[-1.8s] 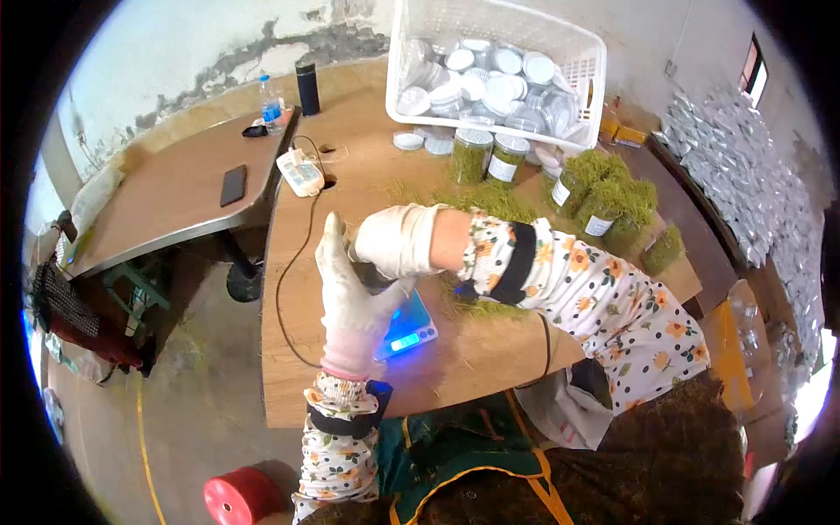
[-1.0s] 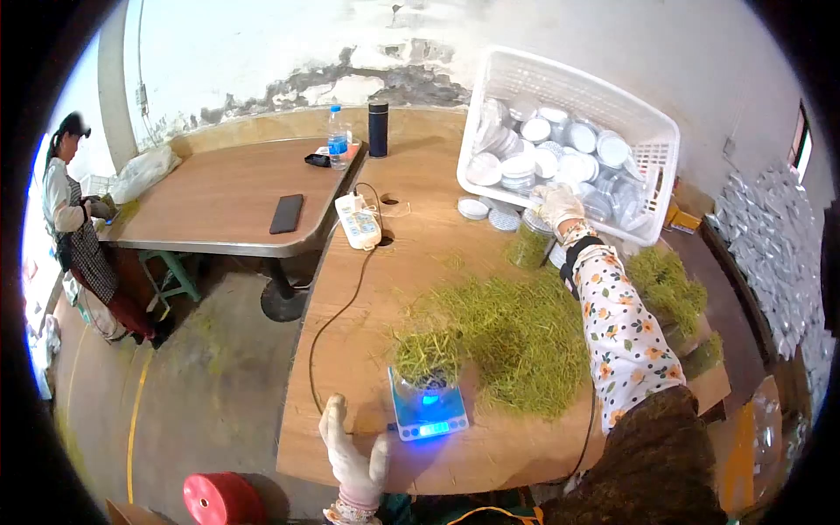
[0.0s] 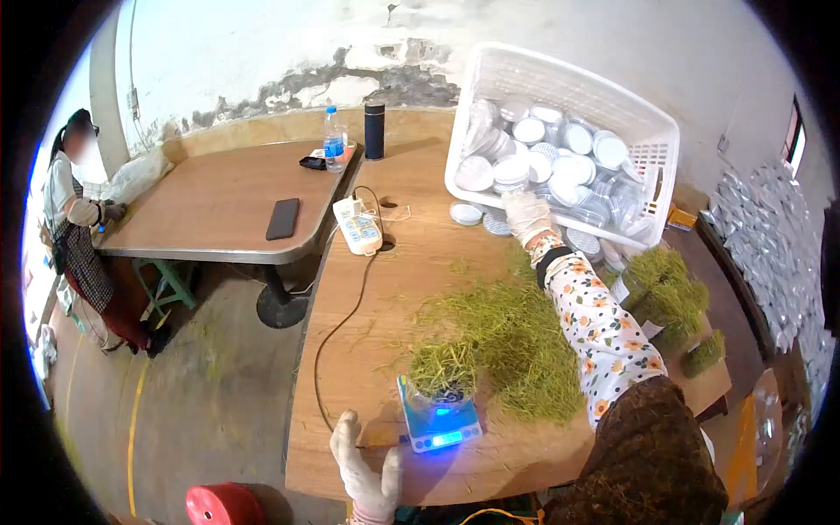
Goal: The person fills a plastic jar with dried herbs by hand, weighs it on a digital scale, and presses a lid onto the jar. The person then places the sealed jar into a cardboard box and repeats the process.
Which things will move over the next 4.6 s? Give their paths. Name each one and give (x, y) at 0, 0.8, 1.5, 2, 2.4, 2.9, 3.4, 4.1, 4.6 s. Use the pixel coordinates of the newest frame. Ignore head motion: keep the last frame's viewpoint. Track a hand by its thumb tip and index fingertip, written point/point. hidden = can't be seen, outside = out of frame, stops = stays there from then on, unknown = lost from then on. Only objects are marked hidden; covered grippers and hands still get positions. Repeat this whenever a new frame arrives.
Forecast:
clear plastic jar of dried herbs: (442, 374) (442, 374) (442, 374) (442, 374) (442, 374) (442, 374) (442, 374) (402, 359) (390, 370)
white plastic basket of lids: (564, 144) (554, 142) (547, 148) (569, 185) stops
round silver jar lid: hidden hidden hidden (576, 235) (640, 375) (639, 395) (644, 365) (515, 378) (381, 372)
right hand: (511, 199)/(511, 199) (488, 213)/(488, 209) (463, 223)/(466, 211) (591, 206)/(579, 191) (651, 348)/(643, 339) (631, 403)/(635, 379) (659, 358)/(641, 322) (410, 312)/(390, 281) (375, 391)/(337, 337)

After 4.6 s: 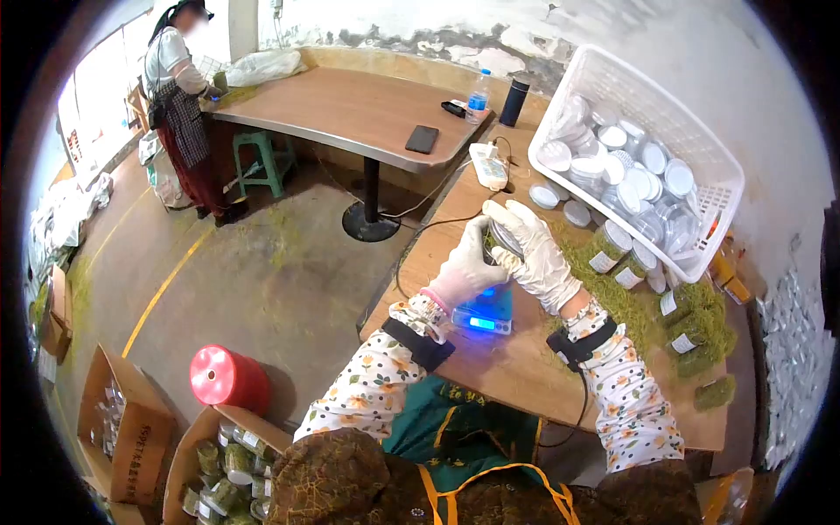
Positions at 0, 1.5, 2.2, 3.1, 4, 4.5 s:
clear plastic jar of dried herbs: (499, 252) (544, 275) (392, 325) hidden hidden hidden
left hand: (510, 269)/(486, 220) (533, 319)/(549, 292) (386, 360)/(341, 299) (425, 331)/(418, 303) (532, 384)/(549, 357) (524, 377)/(537, 360)
right hand: (494, 251)/(490, 204) (574, 230)/(532, 225) (464, 311)/(455, 261) (500, 414)/(498, 387) (581, 396)/(586, 378) (648, 390)/(664, 368)

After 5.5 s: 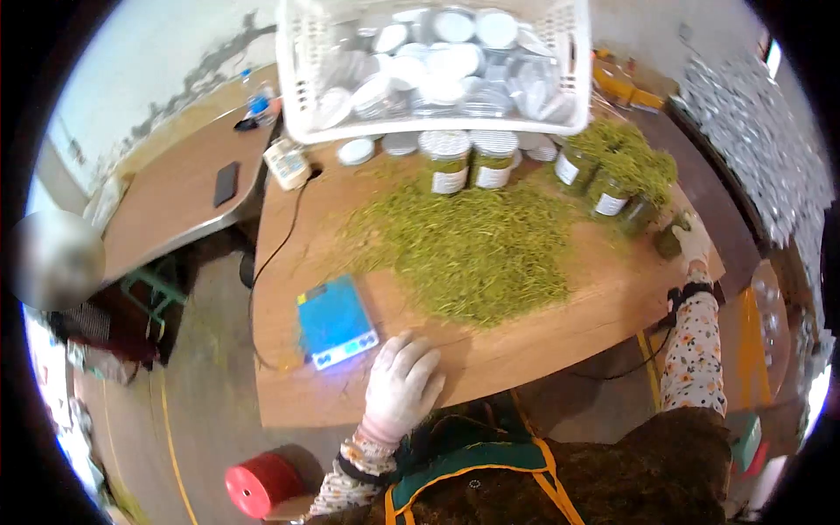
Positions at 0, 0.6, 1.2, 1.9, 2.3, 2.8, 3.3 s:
clear plastic jar of dried herbs: (672, 238) (519, 219) (308, 317) (307, 304) stops
left hand: (437, 373)/(436, 351) (308, 382)/(291, 366) stops
right hand: (677, 224)/(686, 210) (545, 245)/(533, 183) (321, 337)/(280, 290) (393, 223)/(366, 183) (409, 201)/(404, 183) (419, 205)/(409, 195) (420, 213)/(414, 205)

